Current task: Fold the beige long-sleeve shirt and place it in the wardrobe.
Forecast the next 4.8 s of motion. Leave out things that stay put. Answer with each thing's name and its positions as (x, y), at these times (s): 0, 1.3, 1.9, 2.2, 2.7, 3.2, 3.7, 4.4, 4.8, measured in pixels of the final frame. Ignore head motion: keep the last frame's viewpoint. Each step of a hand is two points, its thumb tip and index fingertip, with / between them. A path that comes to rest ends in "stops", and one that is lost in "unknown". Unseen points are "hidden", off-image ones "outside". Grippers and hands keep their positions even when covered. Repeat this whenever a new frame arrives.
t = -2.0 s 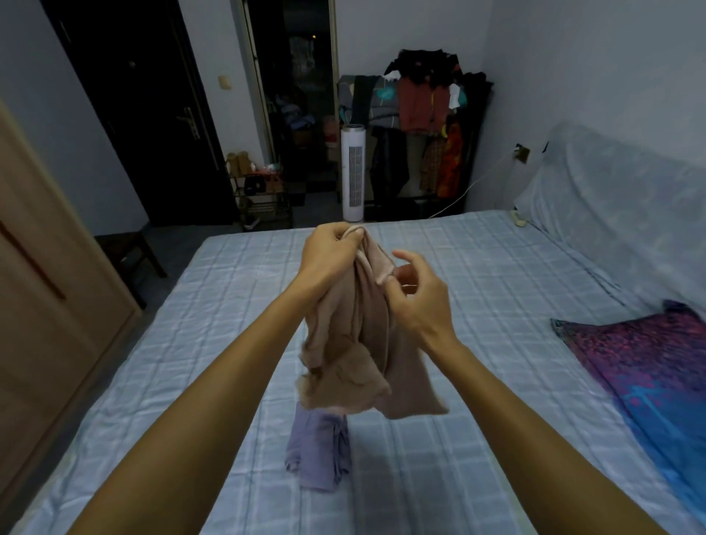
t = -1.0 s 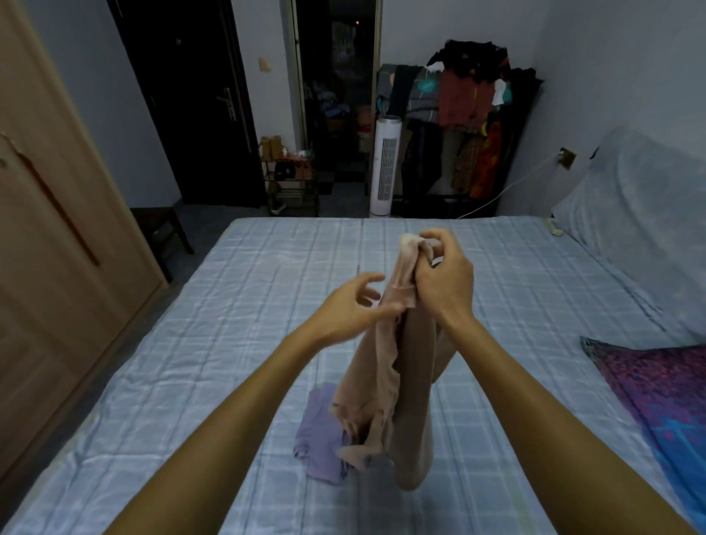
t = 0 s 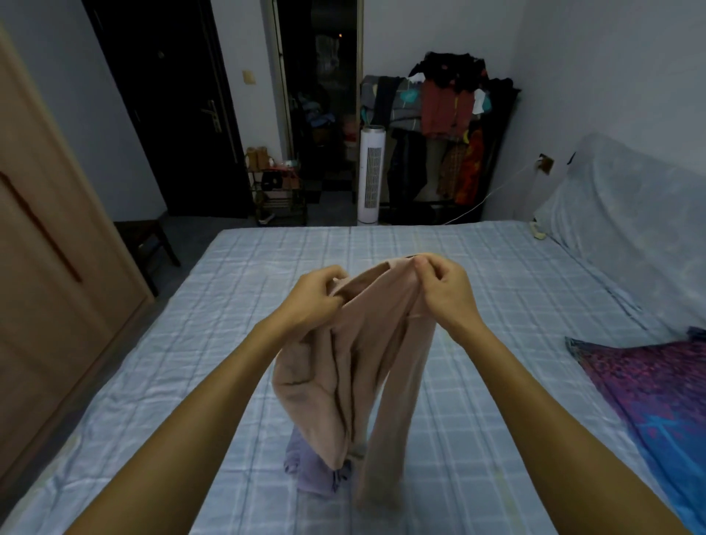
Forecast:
beige long-sleeve shirt: (355, 364) (420, 441) outside hidden (464, 534) (427, 439) (422, 471) stops
left hand: (345, 293)/(351, 289) (302, 316)/(316, 311) (264, 438)/(280, 424) (235, 534)/(257, 500) (371, 353)/(365, 349) (393, 355)/(388, 345) (401, 399)/(387, 382) (368, 512)/(352, 492) (338, 506)/(338, 495)
right hand: (419, 256)/(405, 262) (491, 277)/(488, 289) (614, 424)/(591, 420) outside (557, 351)/(551, 354) (461, 356)/(465, 351) (433, 402)/(442, 388) (425, 532)/(433, 513) outside/(436, 524)

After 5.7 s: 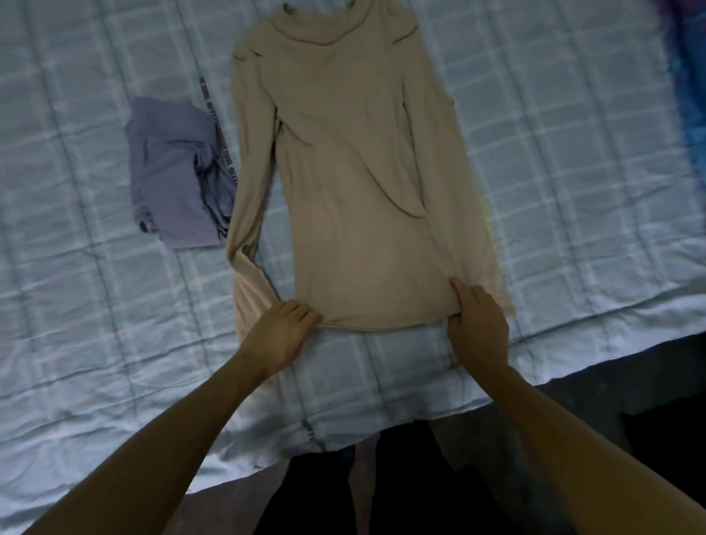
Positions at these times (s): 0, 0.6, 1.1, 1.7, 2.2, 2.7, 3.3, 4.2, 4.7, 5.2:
beige long-sleeve shirt: (355, 176) (348, 200) (349, 200) (335, 204) (319, 196) (299, 207) (313, 204) (305, 210) (307, 203) (307, 186)
left hand: (301, 329)/(311, 324) (313, 339)/(299, 350) (395, 234)/(386, 204) (332, 253)/(330, 233) (308, 234)/(311, 224) (262, 267)/(238, 259) (321, 319)/(333, 326) (261, 141)/(253, 135) (259, 54)/(268, 63) (325, 90)/(304, 53)
right hand: (458, 315)/(455, 283) (465, 318)/(462, 290) (474, 246)/(470, 248) (420, 258)/(431, 239) (355, 273)/(349, 250) (331, 313)/(329, 303) (384, 306)/(385, 320) (321, 320)/(322, 296) (316, 214)/(318, 200) (325, 183)/(330, 171)

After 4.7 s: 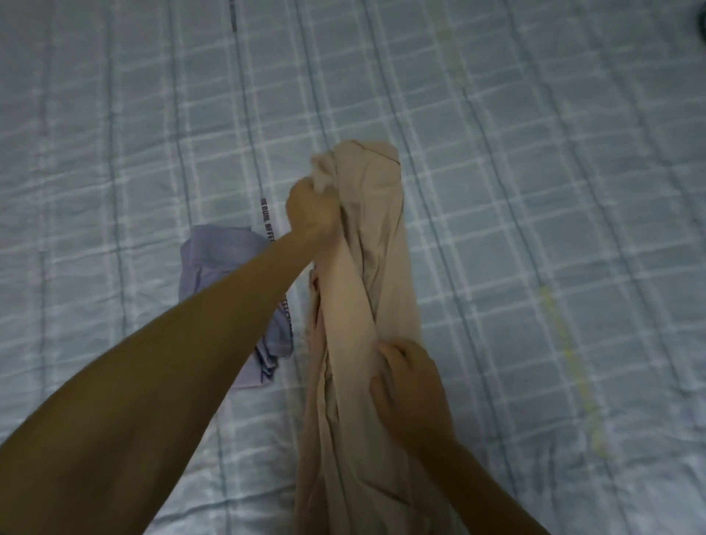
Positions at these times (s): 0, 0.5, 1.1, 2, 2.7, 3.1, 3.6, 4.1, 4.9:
beige long-sleeve shirt: (362, 342) (368, 335) (372, 336) (372, 361) (375, 499) (378, 435) (380, 397) outside (378, 405)
left hand: (326, 188)/(333, 194) (392, 224)/(372, 186) (357, 326)/(329, 289) (339, 527)/(361, 477) outside outside/(379, 517) (354, 501)/(371, 462) outside (366, 417)/(353, 370)
right hand: (375, 371)/(377, 346) (392, 343)/(395, 321) (359, 436)/(359, 390) (409, 521)/(391, 491) outside outside/(409, 486) (408, 506)/(394, 465) outside (383, 426)/(380, 373)

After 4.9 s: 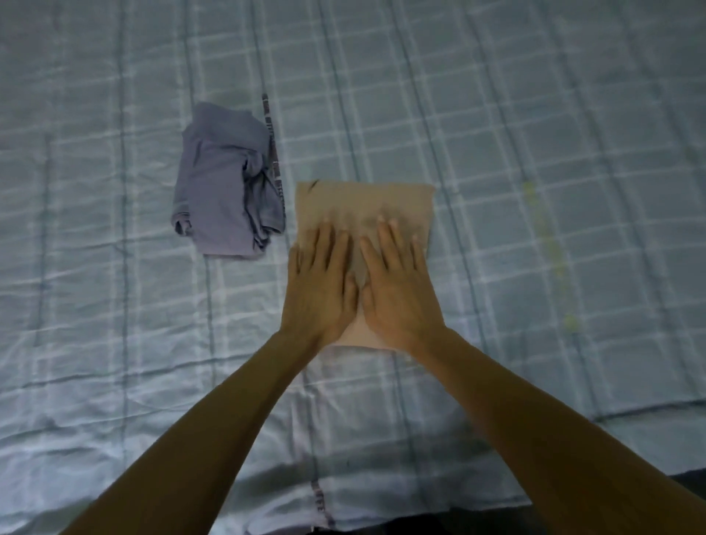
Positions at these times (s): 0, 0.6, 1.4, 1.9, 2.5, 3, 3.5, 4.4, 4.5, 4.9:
beige long-sleeve shirt: (362, 263) (362, 263) (362, 244) (238, 191) hidden hidden hidden hidden hidden hidden
left hand: (350, 268)/(340, 234) (350, 255)/(339, 225) (344, 314)/(348, 264) (207, 270)/(207, 176) unknown
right hand: (366, 275)/(366, 235) (368, 251)/(379, 214) (363, 300)/(361, 248) (293, 240)/(256, 151) unknown

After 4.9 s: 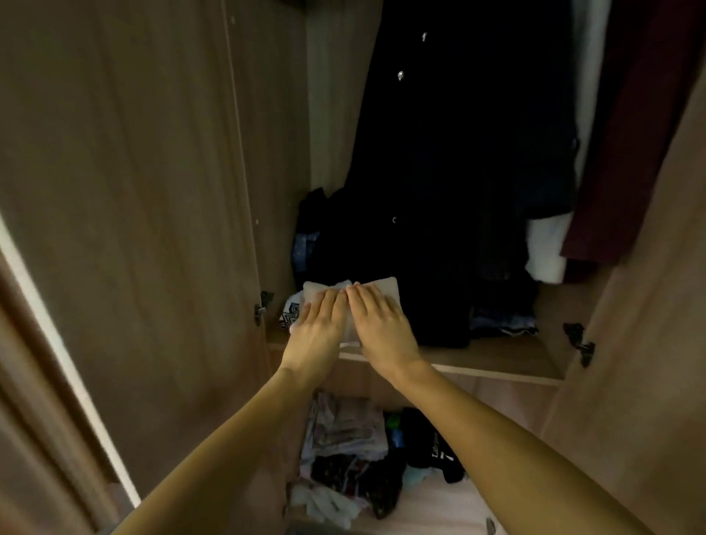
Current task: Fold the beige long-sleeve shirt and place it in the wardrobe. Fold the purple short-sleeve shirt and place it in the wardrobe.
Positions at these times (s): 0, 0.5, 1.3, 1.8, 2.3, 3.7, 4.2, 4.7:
beige long-sleeve shirt: (347, 311) (327, 256) (326, 279) (323, 274) (310, 270) hidden hidden hidden
left hand: (335, 336)/(340, 298) (312, 284)/(317, 252) (333, 321)/(322, 293) unknown
right hand: (364, 338)/(355, 293) (334, 278)/(330, 246) (327, 297)/(327, 280) (318, 296)/(320, 281) (348, 280)/(351, 276) unknown

